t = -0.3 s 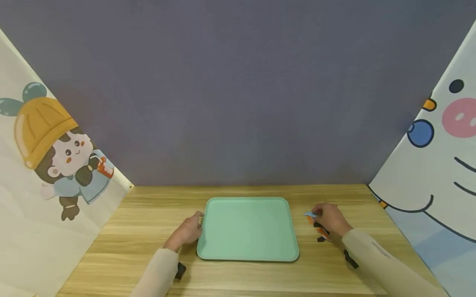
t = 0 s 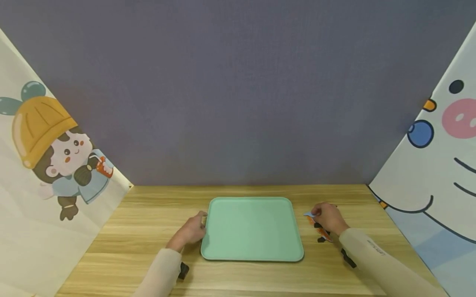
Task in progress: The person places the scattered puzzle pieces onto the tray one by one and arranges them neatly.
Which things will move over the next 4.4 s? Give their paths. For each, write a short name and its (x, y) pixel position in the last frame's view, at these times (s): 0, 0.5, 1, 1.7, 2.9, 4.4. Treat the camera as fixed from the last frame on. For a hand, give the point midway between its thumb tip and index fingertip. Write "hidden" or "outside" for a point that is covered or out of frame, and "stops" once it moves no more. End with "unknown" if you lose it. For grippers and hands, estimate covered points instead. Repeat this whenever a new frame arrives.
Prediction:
blue triangular puzzle piece: (309, 214) (299, 208) (263, 205) (237, 212) (225, 214) (226, 212)
right hand: (317, 219) (305, 212) (269, 209) (242, 214) (231, 217) (305, 203)

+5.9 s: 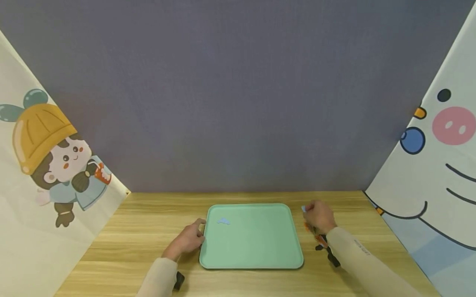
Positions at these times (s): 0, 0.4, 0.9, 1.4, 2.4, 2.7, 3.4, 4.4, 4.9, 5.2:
long blue puzzle piece: (304, 209) (300, 200) (284, 203) (263, 210) (243, 219) (241, 219) (245, 224) stops
right hand: (308, 214) (305, 206) (289, 209) (265, 216) (245, 225) (243, 225) (275, 213) (316, 226) (316, 231) (320, 229)

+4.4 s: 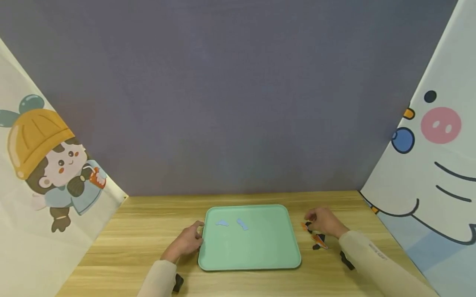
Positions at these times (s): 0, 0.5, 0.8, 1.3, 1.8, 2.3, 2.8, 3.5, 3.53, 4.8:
blue puzzle piece with dark spot: (309, 226) (310, 226) (309, 225) (307, 223) (298, 213) (275, 215) (260, 223) stops
right hand: (311, 226) (312, 231) (315, 228) (313, 228) (301, 219) (275, 219) (262, 226) (266, 224) (267, 224) (322, 250)

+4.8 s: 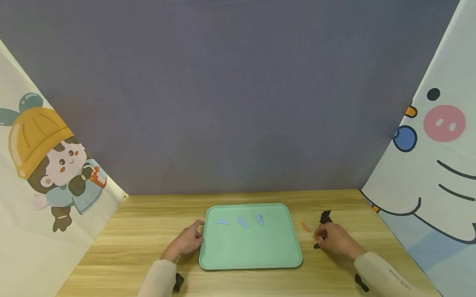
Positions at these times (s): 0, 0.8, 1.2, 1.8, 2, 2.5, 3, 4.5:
narrow orange puzzle piece: (318, 238) (312, 229) (291, 219) (274, 217) stops
wide orange puzzle piece: (306, 227) (306, 227) (306, 227) (306, 227) (306, 227) (306, 227) (306, 227) (275, 219)
right hand: (321, 243) (317, 234) (295, 223) (277, 222) (277, 222) (282, 220) (310, 225) (277, 227)

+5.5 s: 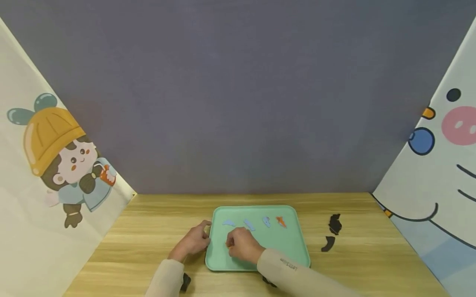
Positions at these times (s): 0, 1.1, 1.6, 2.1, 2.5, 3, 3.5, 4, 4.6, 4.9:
curved blue puzzle piece with yellow tip: (329, 244) (329, 244) (329, 244) (330, 245) (332, 243) (332, 241) (331, 243) (327, 244) (322, 245) (305, 244)
right hand: (232, 252) (262, 237) (301, 230) (328, 247) (329, 249) (330, 244) (336, 244) (332, 250) (328, 254) (310, 251)

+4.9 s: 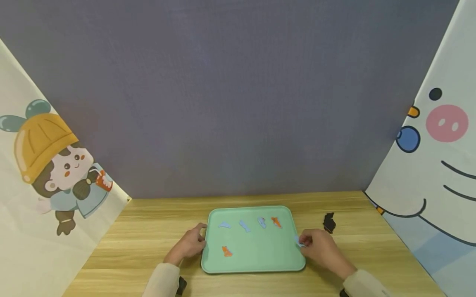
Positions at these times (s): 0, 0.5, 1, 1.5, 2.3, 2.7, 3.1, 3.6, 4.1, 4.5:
curved blue puzzle piece with yellow tip: (300, 243) (266, 244) (245, 248) (244, 249) (245, 252) stops
jagged black-backed puzzle piece: (329, 220) (329, 220) (329, 220) (329, 220) (329, 220) (329, 220) (329, 219) (327, 217) (322, 214) (310, 222)
right hand: (304, 249) (270, 252) (250, 256) (249, 253) (310, 224) (339, 225) (335, 225) (334, 223) (331, 225) (327, 224)

